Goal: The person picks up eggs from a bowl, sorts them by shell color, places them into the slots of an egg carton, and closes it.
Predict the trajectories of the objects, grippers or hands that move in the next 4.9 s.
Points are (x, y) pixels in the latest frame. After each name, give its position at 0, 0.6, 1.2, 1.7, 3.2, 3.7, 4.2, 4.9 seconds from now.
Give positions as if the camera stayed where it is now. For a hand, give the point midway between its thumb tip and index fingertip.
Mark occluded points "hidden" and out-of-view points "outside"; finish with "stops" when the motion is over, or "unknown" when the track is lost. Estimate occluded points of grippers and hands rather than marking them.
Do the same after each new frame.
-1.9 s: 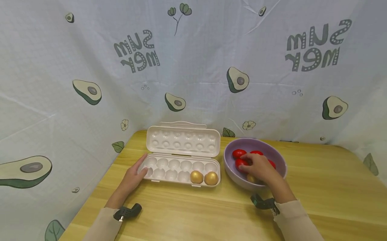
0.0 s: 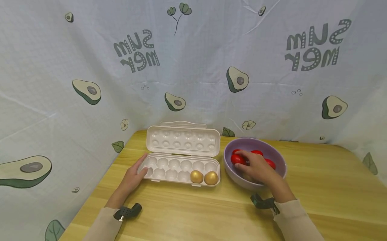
red egg: (238, 159) (237, 154) (236, 152) (234, 151) (217, 153) (214, 156) (212, 159) (211, 161)
right hand: (243, 162) (244, 156) (243, 153) (241, 151) (223, 152) (220, 156) (218, 160) (217, 163)

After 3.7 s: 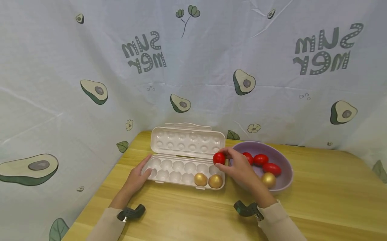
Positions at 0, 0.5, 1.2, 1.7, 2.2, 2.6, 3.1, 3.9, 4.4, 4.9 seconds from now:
red egg: (219, 159) (217, 161) (216, 164) (217, 166) (215, 169) stops
right hand: (225, 159) (223, 163) (222, 166) (222, 168) (222, 170) (222, 170) (222, 170) (225, 162) (230, 157) (238, 153)

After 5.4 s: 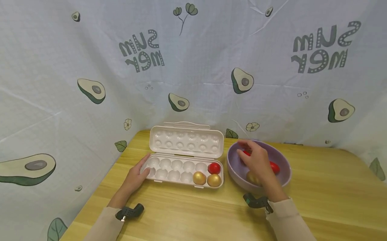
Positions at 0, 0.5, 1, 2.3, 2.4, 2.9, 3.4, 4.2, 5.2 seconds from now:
red egg: (246, 155) (246, 155) (246, 155) (241, 160) (241, 161) (238, 162) (236, 164) stops
right hand: (246, 147) (251, 147) (254, 151) (250, 159) (250, 160) (247, 162) (244, 165) stops

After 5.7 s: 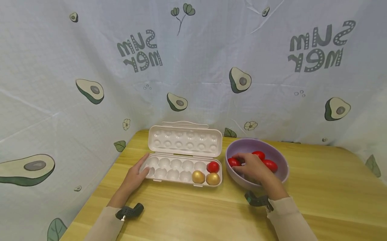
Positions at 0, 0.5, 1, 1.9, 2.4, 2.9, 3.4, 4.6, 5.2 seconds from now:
red egg: (234, 162) (233, 158) (233, 155) (228, 150) (221, 149) (212, 149) (208, 149) (203, 157) (202, 159)
right hand: (240, 165) (239, 160) (239, 156) (234, 151) (227, 150) (218, 147) (214, 149) (208, 157) (207, 159)

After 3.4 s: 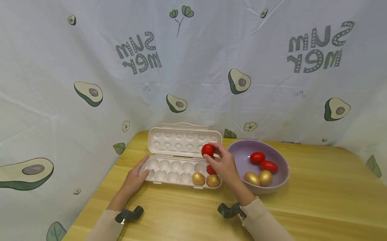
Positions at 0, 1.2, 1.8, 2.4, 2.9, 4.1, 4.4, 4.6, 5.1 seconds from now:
red egg: (207, 151) (202, 159) (201, 160) (201, 162) (201, 163) (201, 165) stops
right hand: (213, 150) (208, 159) (207, 161) stops

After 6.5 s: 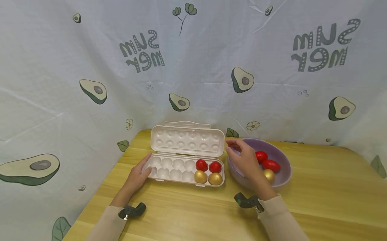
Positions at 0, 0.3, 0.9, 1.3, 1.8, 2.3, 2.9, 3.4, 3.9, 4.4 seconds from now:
red egg: (271, 166) (271, 166) (271, 166) (271, 166) (271, 166) (267, 166) (266, 166) (263, 166) stops
right hand: (234, 145) (244, 143) (259, 142) (267, 145) (267, 152) (268, 159) (268, 163) (268, 165) (267, 167) (266, 168)

